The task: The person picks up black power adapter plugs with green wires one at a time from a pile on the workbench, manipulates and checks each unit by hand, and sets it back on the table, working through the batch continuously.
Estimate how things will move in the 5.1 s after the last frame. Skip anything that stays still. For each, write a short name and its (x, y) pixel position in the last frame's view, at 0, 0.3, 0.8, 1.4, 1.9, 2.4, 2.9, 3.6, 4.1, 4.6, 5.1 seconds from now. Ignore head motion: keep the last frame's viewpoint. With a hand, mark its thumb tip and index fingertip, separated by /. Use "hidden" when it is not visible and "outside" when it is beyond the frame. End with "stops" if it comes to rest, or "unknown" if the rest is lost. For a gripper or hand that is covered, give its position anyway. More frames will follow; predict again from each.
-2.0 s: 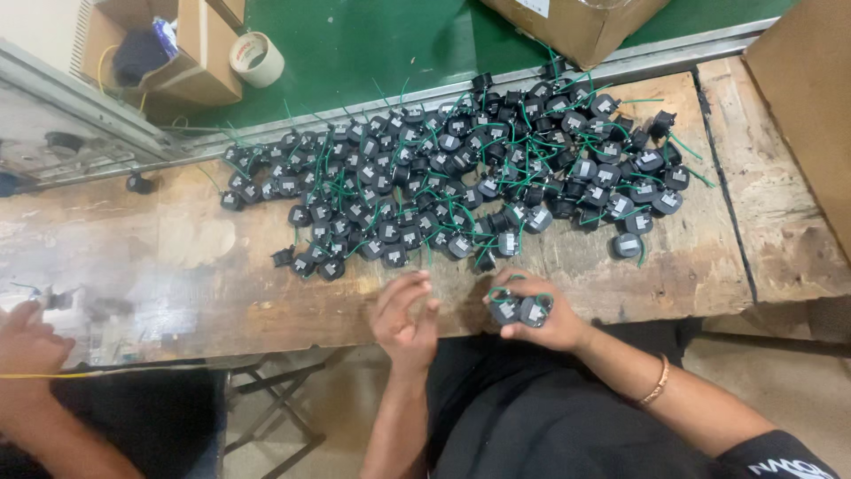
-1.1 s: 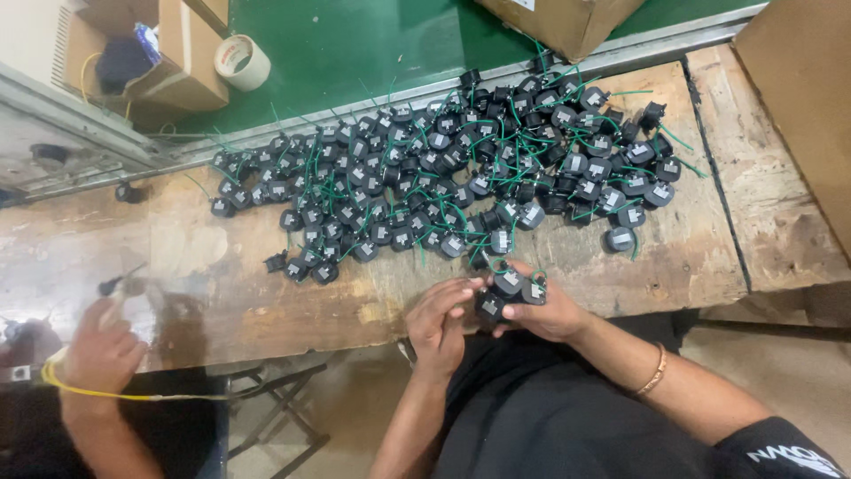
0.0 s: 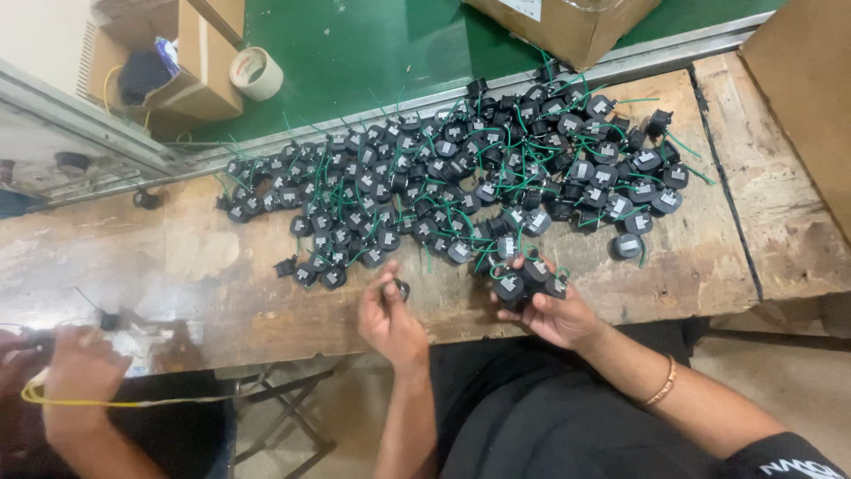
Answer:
bunch of black plugs: (528, 282) (533, 288) (523, 298) (518, 298) (513, 295) (511, 293) (510, 292) (510, 301) (507, 299) (515, 297) (508, 287)
black plug with green wire: (400, 289) (510, 309) (501, 321) (505, 328) hidden hidden hidden hidden hidden hidden hidden
black plug with green wire: (388, 239) (388, 239) (388, 239) (410, 275) (430, 307) (488, 327) (487, 305) hidden hidden hidden hidden
black plug with green wire: hidden hidden hidden hidden hidden hidden hidden (422, 256) (392, 283) (504, 312) (500, 308)
left hand: (398, 281)/(394, 272) (499, 292)/(496, 290) (502, 311)/(479, 314) (428, 258)/(407, 240) (422, 298)/(422, 289) (485, 306)/(486, 296) (496, 297)/(481, 305) (423, 271)/(429, 255) (379, 283)/(379, 275) (499, 290)/(501, 285) (497, 332)/(491, 316)
right hand: (537, 298)/(520, 264) (521, 312)/(513, 265) (510, 327)/(505, 288) (519, 319)/(503, 281) (519, 313)/(493, 265) (509, 315)/(490, 268) (495, 319)/(490, 265) (515, 330)/(494, 266) (511, 323)/(491, 265) (515, 325)/(492, 260) (513, 320)/(494, 256)

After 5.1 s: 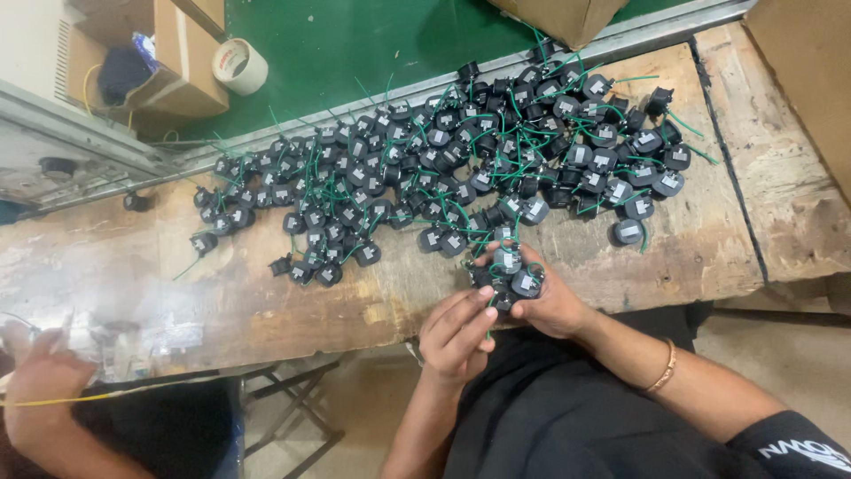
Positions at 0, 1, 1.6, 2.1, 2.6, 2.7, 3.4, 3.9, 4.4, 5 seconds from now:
bunch of black plugs: (508, 277) (510, 288) (671, 228) hidden hidden hidden hidden hidden hidden hidden
black plug with green wire: (429, 241) (429, 241) (429, 241) (439, 248) (433, 270) (430, 272) (505, 295) (502, 311) (508, 294) hidden
black plug with green wire: hidden hidden hidden hidden hidden (386, 208) (386, 208) (387, 206) (458, 276) (510, 287)
left hand: (497, 324)/(491, 309) (424, 274)/(419, 272) (453, 263)/(434, 236) (464, 263)/(440, 232) (433, 270)/(390, 245) (431, 270)/(395, 247) (501, 302)/(494, 294) (414, 222)/(410, 208) (449, 266)/(443, 258) (506, 296)/(491, 291)
right hand: (513, 311)/(493, 245) (531, 315)/(499, 256) (717, 264)/(686, 191) unknown

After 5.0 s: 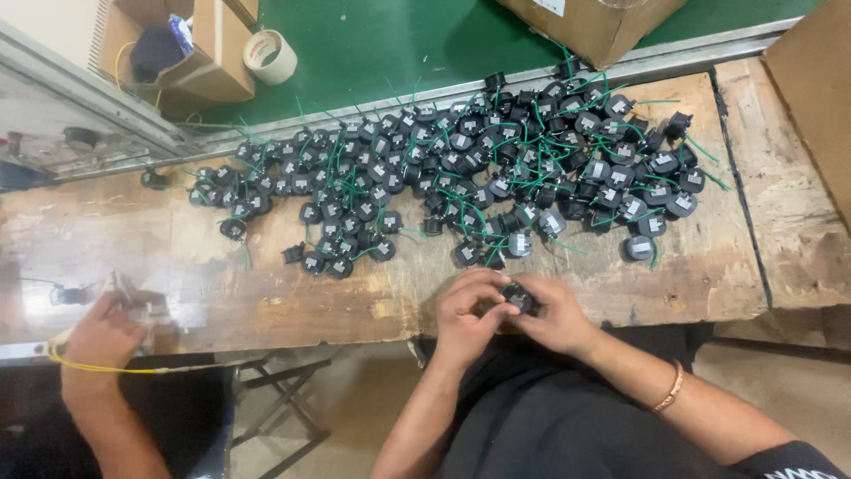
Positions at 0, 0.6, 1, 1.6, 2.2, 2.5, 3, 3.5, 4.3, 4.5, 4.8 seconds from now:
bunch of black plugs: (519, 298) (513, 307) (513, 306) (513, 306) (518, 302) (520, 301) (519, 305) (516, 310) (519, 314) (521, 308) (541, 292)
black plug with green wire: (382, 249) hidden hidden hidden (421, 268) (428, 267) (506, 332) (509, 307) (513, 318) (517, 309) hidden
left hand: (512, 304)/(497, 297) (416, 246)/(418, 231) (415, 248)/(418, 234) (417, 247)/(416, 235) (411, 264)/(412, 259) (420, 262)/(424, 255) (498, 296)/(502, 296) (485, 305)/(481, 296) (512, 302)/(509, 292) (502, 299)/(484, 278) (415, 258)/(391, 229)
right hand: (505, 319)/(503, 284) (502, 323)/(495, 298) (505, 322)/(493, 292) (499, 339)/(496, 290) (501, 335)/(502, 287) (504, 334)/(506, 288) (513, 331)/(504, 279) (507, 328)/(499, 298) (512, 329)/(503, 300) (512, 322)/(507, 297) (520, 312)/(539, 296)

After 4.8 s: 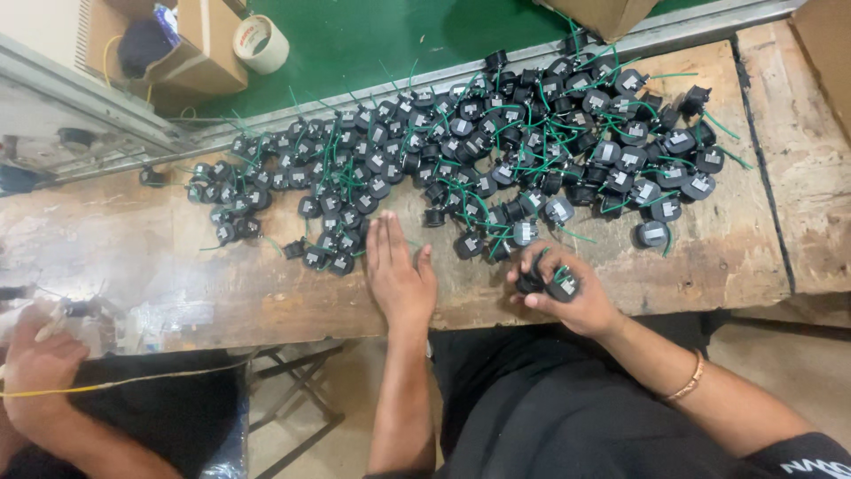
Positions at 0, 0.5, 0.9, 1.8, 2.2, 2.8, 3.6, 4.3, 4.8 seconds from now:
bunch of black plugs: (549, 281) (553, 286) (551, 284) (532, 303) (536, 298) (549, 270) (539, 282) (542, 273) (543, 267)
black plug with green wire: (386, 239) (386, 239) (386, 239) (386, 239) (386, 239) (392, 260) (523, 301) (527, 285) (534, 278)
black plug with green wire: hidden hidden (406, 281) (509, 299) (519, 301) hidden hidden hidden hidden
black plug with green wire: (433, 217) (433, 217) (433, 217) (433, 217) (433, 217) (433, 217) (433, 217) (432, 232) (431, 243)
left hand: (419, 249)/(393, 220) (448, 282)/(450, 260) (398, 283)/(392, 271) (510, 297)/(488, 295) (445, 266)/(427, 250) (399, 248)/(391, 242) (501, 308)/(493, 294) (449, 240)/(440, 213) (422, 246)/(419, 243)
right hand: (528, 302)/(547, 285) (529, 304)/(526, 287) (529, 304)/(518, 275) (508, 317)/(507, 285) (521, 323)/(514, 287) (554, 280)/(537, 250) (530, 298)/(520, 266) (545, 281)/(533, 252) (551, 273)/(534, 246)

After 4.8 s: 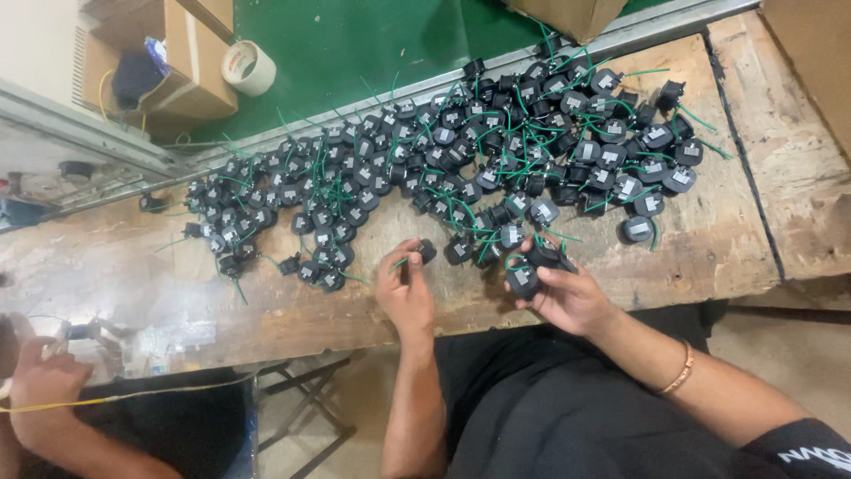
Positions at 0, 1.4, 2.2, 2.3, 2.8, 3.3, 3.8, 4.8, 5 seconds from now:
bunch of black plugs: (537, 267) (531, 284) (532, 282) (527, 284) (528, 282) (526, 285) (521, 277) (530, 272) (527, 274)
black plug with green wire: (424, 250) (500, 295) (515, 300) (506, 307) hidden hidden hidden hidden hidden
black plug with green wire: hidden (440, 209) (439, 214) (424, 239) (513, 290) (509, 298) (496, 300) hidden hidden
black plug with green wire: (460, 249) (460, 249) (460, 249) (460, 249) (460, 249) (460, 249) (455, 253) (515, 285) (512, 282)
left hand: (416, 254)/(414, 251) (496, 292)/(478, 288) (431, 236)/(434, 222) (410, 238)/(411, 225) (500, 277)/(501, 272) (512, 285)/(490, 291) (464, 251)/(447, 243) (522, 287)/(520, 275) (519, 291)/(503, 286)
right hand: (545, 273)/(527, 247) (514, 307)/(516, 267) (537, 301)/(526, 259) (528, 306)/(517, 265) (520, 307)/(509, 247) (508, 315)/(508, 254) (531, 304)/(515, 237) (533, 302)/(516, 242) (521, 308)/(514, 246)

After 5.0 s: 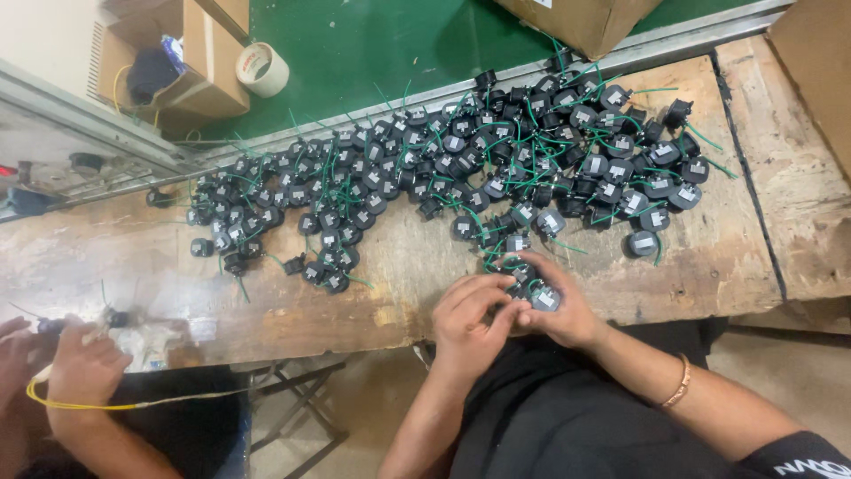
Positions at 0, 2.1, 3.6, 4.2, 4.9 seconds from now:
black plug with green wire: hidden (458, 263) (525, 294) (539, 293) (533, 295)
black plug with green wire: hidden hidden (475, 245) (475, 245) (511, 297)
left hand: (522, 301)/(506, 295) (472, 250)/(457, 227) (508, 305)/(522, 295) (432, 261)/(424, 244) (496, 275)/(491, 270)
right hand: (522, 318)/(517, 256) outside (523, 308)/(511, 282) (520, 310)/(518, 286) (520, 315)/(506, 271)

